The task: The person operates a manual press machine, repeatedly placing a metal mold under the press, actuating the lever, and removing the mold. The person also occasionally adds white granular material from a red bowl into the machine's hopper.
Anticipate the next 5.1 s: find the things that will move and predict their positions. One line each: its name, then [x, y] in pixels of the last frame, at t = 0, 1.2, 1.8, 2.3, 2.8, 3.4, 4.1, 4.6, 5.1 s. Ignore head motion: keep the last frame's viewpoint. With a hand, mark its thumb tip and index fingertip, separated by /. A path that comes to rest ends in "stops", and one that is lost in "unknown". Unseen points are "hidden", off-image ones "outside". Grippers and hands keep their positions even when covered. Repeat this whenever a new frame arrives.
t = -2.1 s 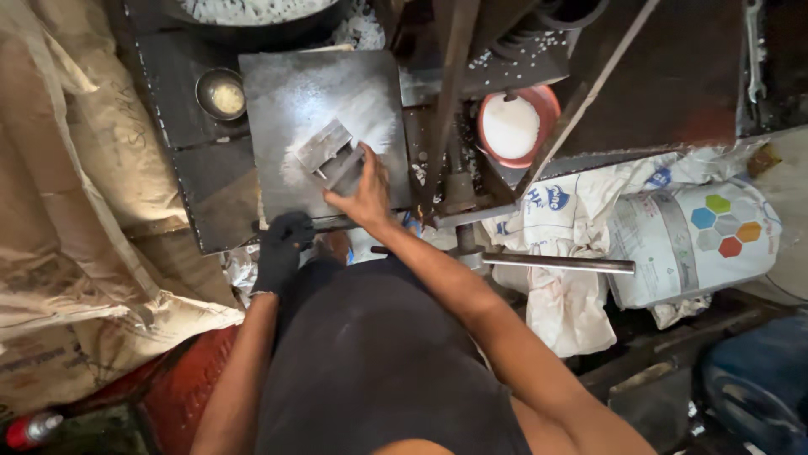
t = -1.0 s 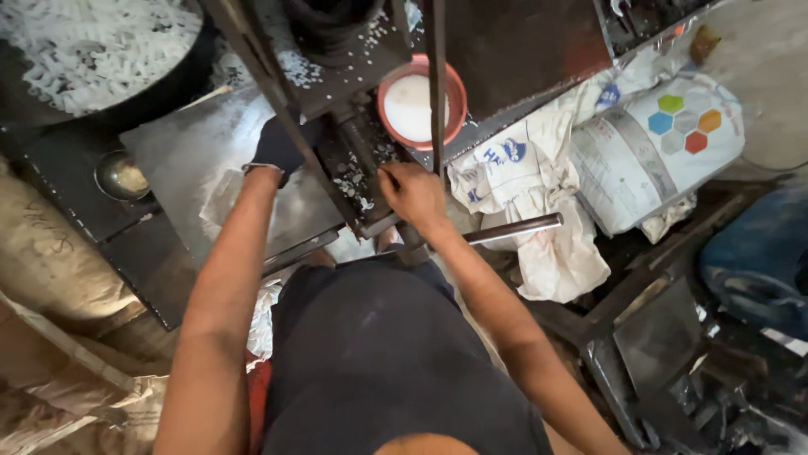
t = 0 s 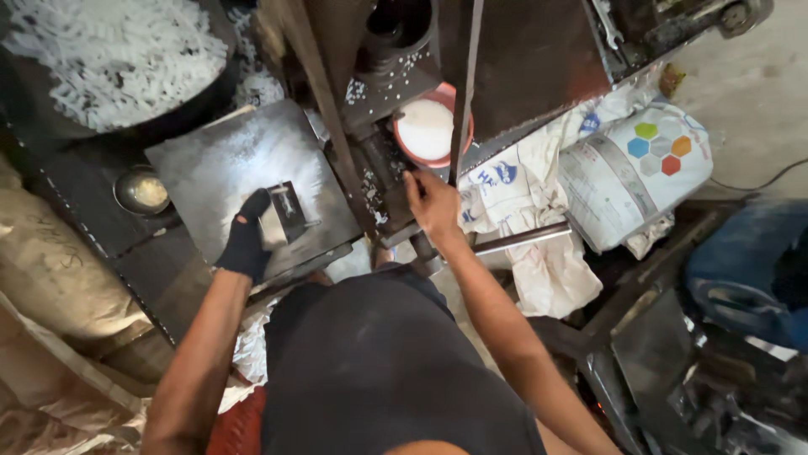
steel mold block with pins: [279, 215] [256, 208] [252, 205] [239, 200] [239, 212] [251, 211] [251, 211] [251, 211] [251, 201]
narrow steel mold plate: hidden hidden hidden hidden hidden hidden hidden [296, 213] [267, 207]
white molded plastic piece: hidden hidden [276, 210] [299, 193] hidden hidden hidden hidden hidden
left hand: [265, 194]/[279, 188] [255, 213]/[228, 173] [219, 188]/[224, 181] [213, 226]/[203, 211] [271, 229]/[211, 211] [288, 237]/[281, 237] [335, 154]/[325, 141] [287, 249]/[269, 234] [257, 224]/[227, 204]
right hand: [407, 175]/[412, 176] [339, 225]/[335, 221] [287, 212]/[285, 216] [309, 199]/[304, 204] [255, 188]/[214, 182] [320, 234]/[320, 229] [405, 185]/[409, 185] [310, 236]/[314, 199] [272, 217]/[281, 192]

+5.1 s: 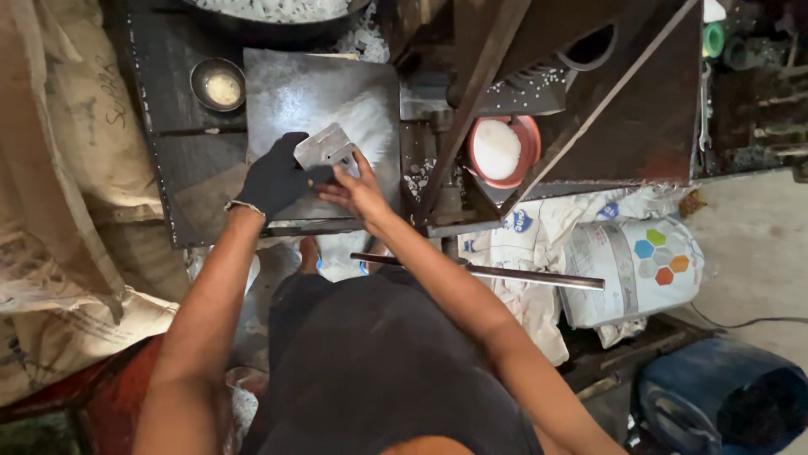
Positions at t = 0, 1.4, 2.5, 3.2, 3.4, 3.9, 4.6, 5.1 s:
steel mold block with pins: [323, 147] [426, 93] [416, 115] stops
steel vise crossbar handle: [465, 269] [465, 269] [426, 276] [444, 269] [451, 272] [440, 275] stops
left hand: [326, 171]/[304, 139] [443, 107]/[431, 83] [362, 226]/[368, 226] [363, 284]/[368, 273] [371, 283]/[374, 269] [465, 193]/[462, 189] [449, 194]/[451, 193] [449, 196]/[453, 197]
right hand: [338, 170]/[351, 150] [477, 183]/[480, 181] [445, 256]/[435, 263] [572, 245]/[549, 242] [582, 254]/[556, 259] [634, 227]/[623, 224] outside outside

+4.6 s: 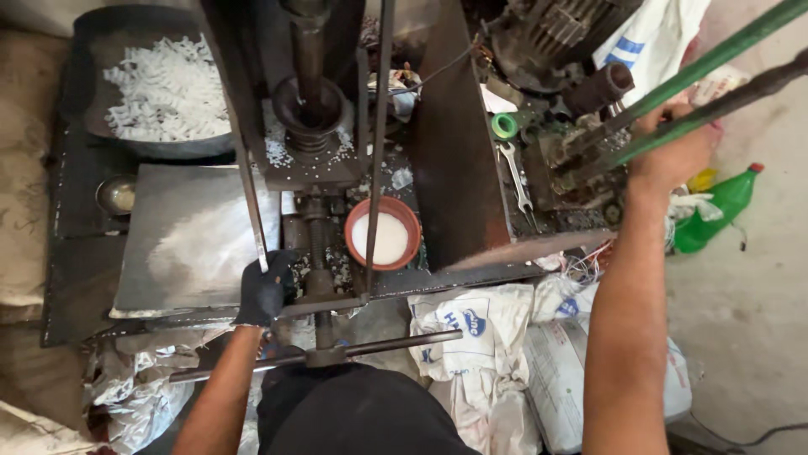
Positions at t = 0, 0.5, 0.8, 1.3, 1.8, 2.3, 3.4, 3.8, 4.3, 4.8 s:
steel vise crossbar handle: [326, 356] [326, 356] [326, 356] [326, 356] [326, 356] [329, 360] [332, 345] stops
black-handled control lever: [656, 164] [653, 177] [654, 173] [670, 186] [675, 236] hidden hidden hidden hidden hidden
left hand: [286, 257]/[294, 259] [285, 259]/[295, 262] [286, 259]/[296, 264] [283, 261]/[293, 267] [265, 295]/[265, 281] [227, 388]/[222, 383] [260, 331]/[266, 332] [173, 265]/[187, 268] [266, 196]/[266, 183] [291, 202]/[290, 183]
right hand: [656, 115]/[661, 126] [662, 119]/[662, 137] [662, 117]/[663, 127] [648, 139]/[657, 158] [686, 207]/[674, 232] [515, 291]/[521, 286] [179, 376]/[180, 370] [196, 339]/[203, 342] [354, 190]/[355, 190] [343, 200]/[342, 199]

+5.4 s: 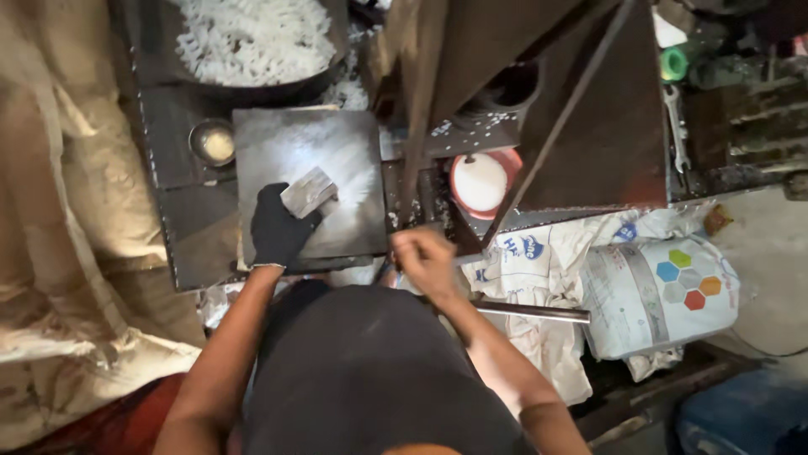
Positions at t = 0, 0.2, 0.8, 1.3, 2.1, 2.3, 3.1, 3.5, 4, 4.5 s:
steel mold block with pins: [307, 192] [306, 191] [312, 189] [308, 194] [308, 194] [308, 194] [328, 210] [360, 215] [365, 212] [308, 197]
narrow steel mold plate: [319, 201] [315, 206] [323, 207] [330, 227] hidden hidden hidden hidden hidden hidden
left hand: [317, 210]/[285, 185] [284, 209]/[276, 201] [272, 216]/[281, 216] [313, 263]/[308, 229] [404, 160]/[400, 149] [368, 158]/[364, 150] [321, 185]/[334, 187] [361, 243]/[360, 183] [361, 231]/[371, 191] [296, 175]/[294, 163]
right hand: [400, 235]/[399, 231] [332, 225]/[332, 205] [304, 223]/[345, 176] [318, 247]/[348, 197] [453, 224]/[456, 220] [446, 223]/[450, 219] [447, 222]/[450, 220] [448, 224]/[451, 220] [448, 225]/[451, 221] [350, 236]/[348, 232]

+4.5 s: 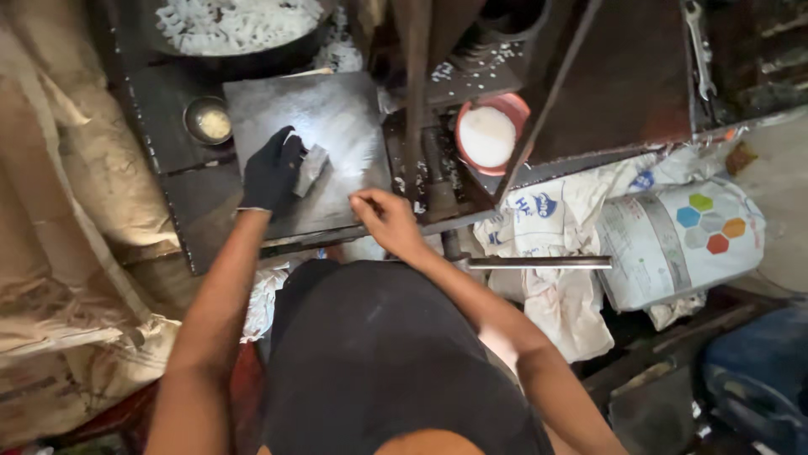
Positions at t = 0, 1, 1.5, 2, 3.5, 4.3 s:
narrow steel mold plate: hidden hidden hidden hidden [345, 191] [321, 170]
white molded plastic piece: hidden [339, 187] [295, 47] hidden hidden hidden
left hand: [294, 145]/[290, 133] [276, 153]/[282, 151] [306, 208]/[265, 168] [305, 187]/[275, 169] [344, 215]/[332, 199] [321, 188]/[292, 159]
right hand: [356, 204]/[354, 201] [353, 195]/[349, 198] [318, 82]/[309, 75] [303, 152]/[289, 142] [379, 227]/[378, 202] [365, 205]/[361, 198]

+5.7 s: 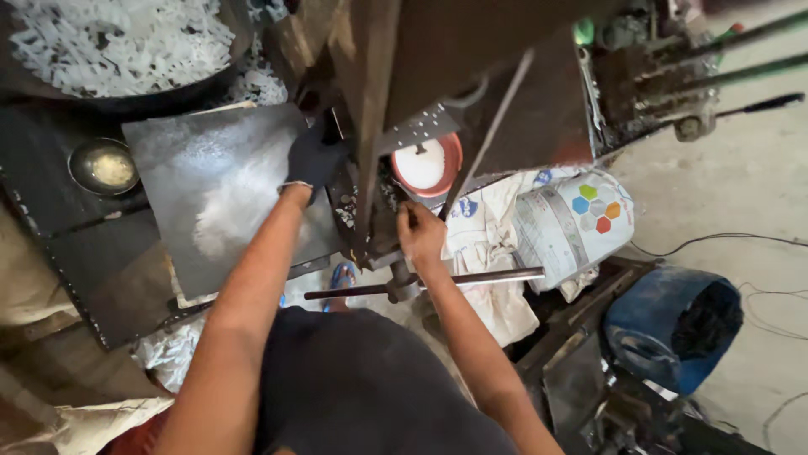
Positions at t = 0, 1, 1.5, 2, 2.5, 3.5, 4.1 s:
steel mold block with pins: [333, 125] hidden hidden hidden [333, 155] stops
black-handled control lever: [770, 104] [770, 104] [770, 104] [770, 104] [770, 104] [756, 83] [768, 88]
left hand: [347, 143]/[333, 116] [325, 308]/[335, 299] [333, 332]/[320, 329] [357, 272]/[349, 250] [387, 217]/[390, 219] [379, 230]/[383, 230] [383, 228]/[387, 230]
right hand: [403, 206]/[405, 203] [431, 270]/[411, 270] [517, 222]/[495, 230] [517, 209]/[492, 225] [728, 136]/[749, 124] [778, 20]/[775, 23] [772, 37]/[773, 45]

